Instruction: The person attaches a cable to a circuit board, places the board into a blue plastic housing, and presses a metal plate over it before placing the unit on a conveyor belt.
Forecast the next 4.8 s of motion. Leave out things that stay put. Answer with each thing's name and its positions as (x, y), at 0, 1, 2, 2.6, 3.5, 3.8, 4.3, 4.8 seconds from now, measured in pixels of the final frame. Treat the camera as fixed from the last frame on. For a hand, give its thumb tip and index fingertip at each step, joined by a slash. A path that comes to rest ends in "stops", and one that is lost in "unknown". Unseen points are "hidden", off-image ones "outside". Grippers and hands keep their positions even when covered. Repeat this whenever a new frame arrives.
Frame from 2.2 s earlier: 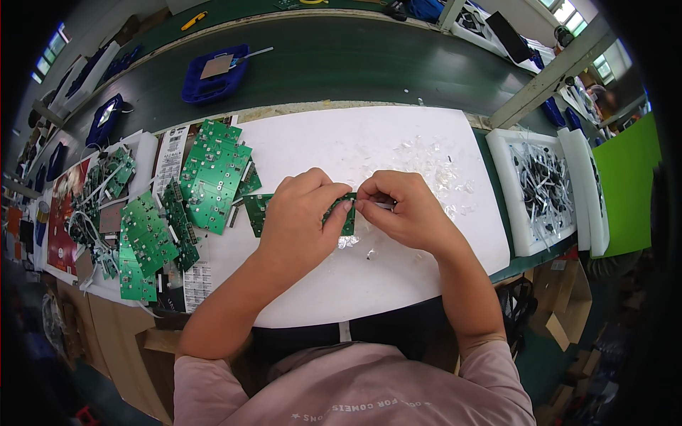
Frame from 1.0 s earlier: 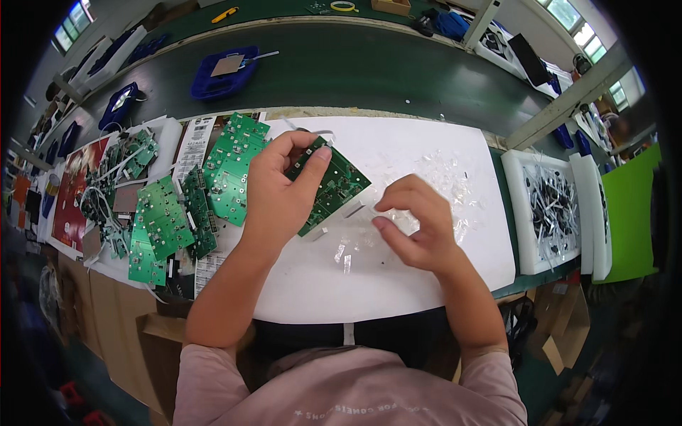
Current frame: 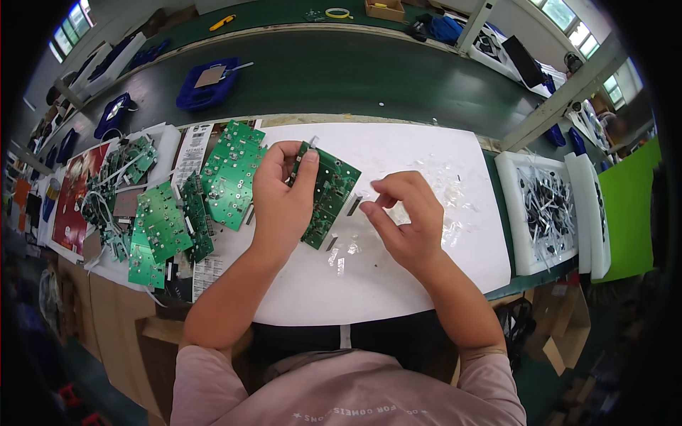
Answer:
green circuit board: (334, 179) (317, 177) (261, 214) stops
green circuit board: (318, 226) (285, 230) (289, 229) (265, 247) (362, 225) (362, 231) (360, 222) (353, 210)
white ribbon cable with black ferrite: (313, 142) (327, 153) (284, 153) stops
white ribbon cable with black ferrite: hidden hidden hidden (563, 195) (541, 181) (525, 178) (399, 203) (391, 204)
left hand: (313, 152)/(308, 153) (310, 148)/(305, 145) (269, 212)/(288, 151) (250, 243)/(222, 210) (369, 203)/(368, 179) (372, 218)/(371, 197) (360, 206)/(362, 191) (362, 218)/(367, 184)
right hand: (368, 203)/(380, 186) (413, 193)/(416, 188) (543, 201)/(544, 193) (575, 188)/(572, 181) (545, 184)/(547, 177) (521, 176)/(523, 172) (374, 201)/(377, 195) (372, 198)/(376, 191)

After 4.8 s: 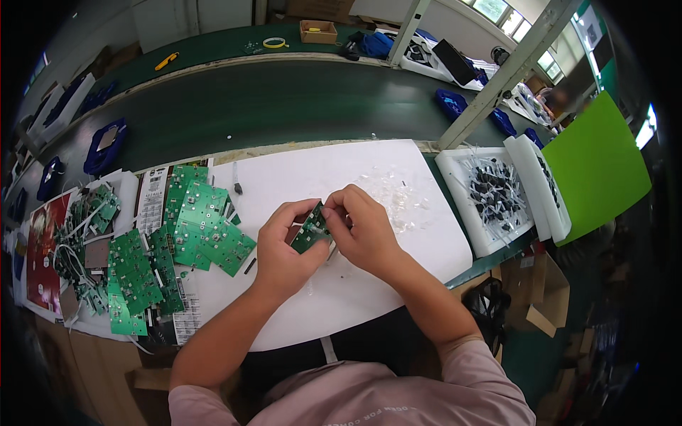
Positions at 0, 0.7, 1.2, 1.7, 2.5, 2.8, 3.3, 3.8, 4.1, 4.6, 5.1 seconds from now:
green circuit board: (311, 230) (304, 229) (303, 231) (304, 234) (304, 237) (292, 221) (233, 190) (236, 196) stops
green circuit board: (130, 252) (130, 252) (130, 252) (130, 252) (130, 252) (130, 252) (130, 252) (128, 251) (109, 237) (280, 196) (352, 197)
green circuit board: (142, 290) (142, 290) (142, 290) (142, 290) (142, 290) (142, 290) (142, 290) (145, 286) (127, 282) (277, 244) (331, 228)
white ribbon cable with black ferrite: (345, 218) (358, 222) (362, 228) (354, 233) (341, 229) (348, 217) (273, 178) (281, 174) stops
white ribbon cable with black ferrite: hidden hidden hidden hidden hidden hidden hidden hidden hidden (483, 205) (394, 189)
left hand: (321, 236)/(320, 204) (320, 225)/(302, 205) (320, 223)/(302, 208) (321, 225)/(304, 210) (321, 229)/(299, 215) (303, 210)/(284, 195) (244, 192)/(233, 166) (143, 267)/(109, 259) (118, 262)/(89, 244) (261, 213)/(257, 186) (333, 204)/(328, 194)
right hand: (327, 216)/(329, 209) (336, 220)/(335, 222) (338, 223)/(337, 219) (338, 230)/(335, 224) (334, 232)/(333, 216) (337, 231)/(331, 198) (341, 219)/(336, 197) (343, 215)/(336, 200) (370, 190)/(367, 175) (480, 200)/(479, 194) (372, 183)/(372, 180)

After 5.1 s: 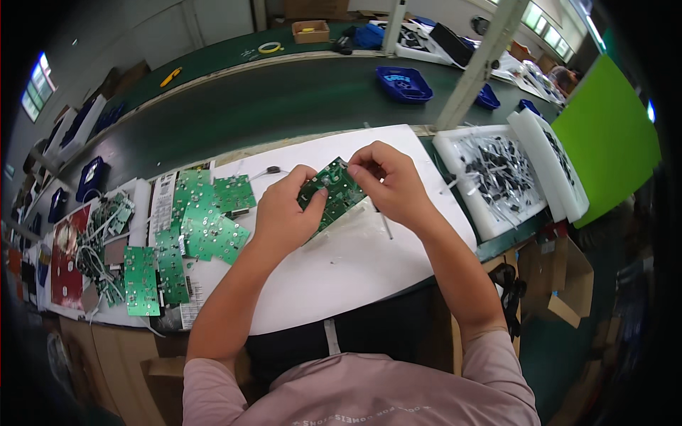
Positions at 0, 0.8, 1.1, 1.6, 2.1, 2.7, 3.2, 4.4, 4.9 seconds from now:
green circuit board: (341, 185) (317, 193) (320, 202) (320, 206) (320, 205) (321, 207) (305, 199) (299, 182) (299, 176)
green circuit board: (318, 216) hidden hidden hidden hidden hidden (284, 225) (285, 225) (290, 219)
white ribbon cable with black ferrite: (378, 174) (349, 179) (361, 189) (363, 190) (361, 190) (360, 191) (362, 190) (299, 157) (290, 153)
white ribbon cable with black ferrite: (383, 218) (365, 222) (383, 236) (385, 237) (383, 237) hidden hidden hidden (341, 219)
left hand: (321, 193)/(315, 185) (313, 195)/(304, 182) (320, 200)/(312, 189) (323, 201)/(313, 193) (323, 201)/(312, 194) (325, 204)/(310, 198) (307, 188)/(295, 192) (293, 166)/(294, 178) (289, 160)/(290, 175)
right hand: (355, 169)/(356, 167) (346, 181)/(345, 185) (346, 192)/(348, 194) (347, 194)/(350, 196) (346, 194)/(347, 196) (344, 197)/(346, 198) (347, 198)/(341, 186) (327, 217)/(329, 207) (332, 203)/(336, 198)

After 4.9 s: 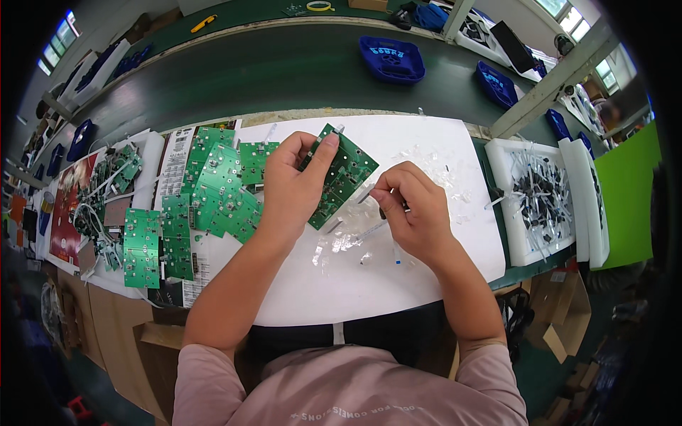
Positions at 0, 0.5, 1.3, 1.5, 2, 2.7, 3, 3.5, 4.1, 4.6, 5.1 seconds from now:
green circuit board: (348, 163) (341, 156) (313, 155) (325, 157) (314, 155) stops
green circuit board: (326, 209) (334, 198) (290, 200) (290, 203) (341, 268) (331, 252) (342, 257) (366, 201) (357, 190) (362, 201) (368, 204)
white ribbon cable with black ferrite: (339, 130) (318, 124) (322, 122) (341, 127) stops
white ribbon cable with black ferrite: (392, 208) (405, 237) (449, 180) (440, 187) (402, 211) (386, 199) (403, 203) (408, 197) (420, 192) (417, 193) (419, 187)
white ribbon cable with black ferrite: (382, 216) (377, 236) (396, 228) (401, 227) (413, 222) (402, 223) (397, 223) (388, 224) stops
left hand: (334, 136)/(331, 153) (318, 137)/(316, 150) (320, 143)/(296, 132) (328, 155)/(294, 117) (394, 207)/(395, 214) (378, 195)/(378, 185) (363, 227)/(390, 195) (365, 194)/(373, 171) (370, 197)/(362, 176) (373, 208)/(384, 169) (378, 205)/(377, 176)
right hand: (375, 195)/(381, 192) (366, 195)/(363, 201) (441, 184)/(449, 189) (443, 182)/(458, 186) (401, 171)/(397, 180) (395, 188)/(391, 164) (382, 198)/(379, 187) (407, 182)/(405, 172) (385, 193)/(391, 184) (385, 192)/(389, 184) (396, 187)/(401, 180)

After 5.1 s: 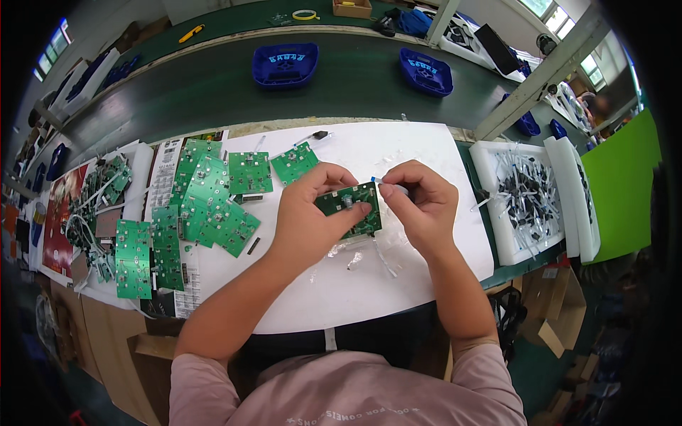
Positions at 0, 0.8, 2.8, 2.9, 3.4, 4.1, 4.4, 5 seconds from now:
green circuit board: (353, 210) (341, 205) (343, 208) (342, 208) (298, 173) (310, 172) (296, 174) (296, 174)
white ribbon cable with black ferrite: (402, 192) (405, 200) (405, 200) (405, 199) (349, 163) (332, 160) stops
white ribbon cable with black ferrite: (372, 233) (372, 233) (372, 233) (372, 233) (372, 233) (369, 229) (367, 217) (384, 206)
left hand: (362, 211)/(360, 182) (355, 195)/(349, 178) (357, 196)/(349, 179) (357, 196)/(350, 179) (311, 155)/(299, 147) (311, 174)/(306, 145) (323, 174)/(320, 159) (234, 231)/(214, 207)
right hand: (379, 193)/(383, 185) (378, 200)/(381, 196) (374, 200)/(376, 194) (375, 199)/(376, 193) (384, 178)/(389, 169) (379, 235)/(371, 207) (374, 225)/(367, 197) (382, 193)/(376, 177)

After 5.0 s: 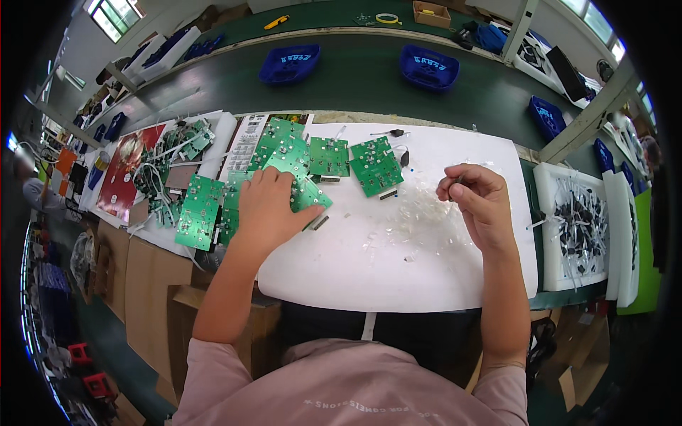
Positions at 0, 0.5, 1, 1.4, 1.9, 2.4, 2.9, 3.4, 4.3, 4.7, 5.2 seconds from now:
dark green circuit board panel: (231, 209) (242, 201) (281, 194) (422, 198) (421, 196) (413, 195) (405, 203) (407, 211) (406, 214) (405, 214) (392, 197)
white ribbon cable with black ferrite: (453, 194) (459, 188) (457, 193) (465, 194) (461, 192) (457, 184) (455, 197) (449, 207) (448, 210) (450, 213) (440, 167)
left hand: (307, 205)/(292, 179) (259, 199)/(233, 167) (289, 211)/(255, 153) (410, 202)/(429, 169) (408, 201)/(422, 171) (414, 199)/(414, 173) (414, 194)/(407, 182) (415, 206)/(412, 192) (414, 208)/(410, 196) (415, 210)/(405, 196) (401, 174)/(390, 172)
right hand: (451, 192)/(448, 177) (462, 183)/(446, 161) (455, 187)/(439, 177) (435, 182)/(441, 180) (438, 182)/(445, 181) (443, 187)/(443, 172) (437, 194)/(435, 195) (435, 209)/(437, 209) (434, 212)/(437, 212) (434, 215)/(432, 209) (459, 198)/(448, 167)

